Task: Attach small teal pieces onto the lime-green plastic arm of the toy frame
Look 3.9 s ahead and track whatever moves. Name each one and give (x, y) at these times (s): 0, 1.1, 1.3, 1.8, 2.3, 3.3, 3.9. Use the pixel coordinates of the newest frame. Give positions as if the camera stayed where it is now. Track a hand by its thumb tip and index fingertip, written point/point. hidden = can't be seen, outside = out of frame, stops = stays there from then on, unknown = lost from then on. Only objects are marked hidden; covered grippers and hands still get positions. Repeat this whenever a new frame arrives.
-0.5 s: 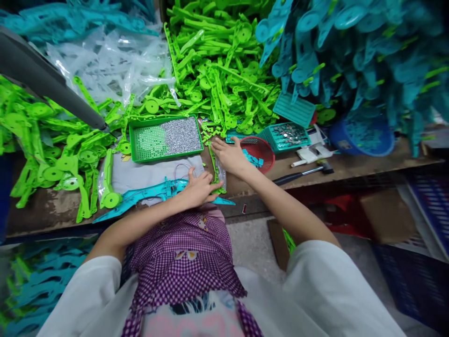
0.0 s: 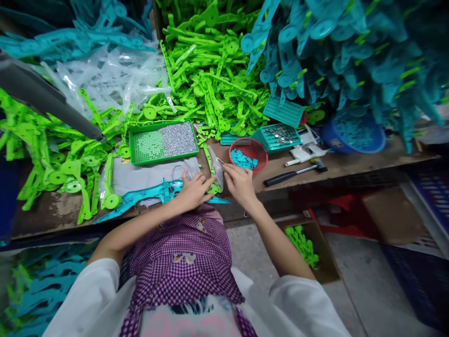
left hand: (212, 192)/(216, 178) (212, 192)/(217, 179) (212, 192)/(216, 179) (212, 193)/(215, 178) (152, 223)/(159, 215) (163, 216)/(169, 213) (204, 169)/(200, 153)
right hand: (226, 173)/(220, 166) (223, 163)/(214, 155) (214, 156)/(204, 146) (211, 154)/(202, 147) (209, 153)/(204, 148) (228, 126)/(228, 128) (221, 173)/(222, 176)

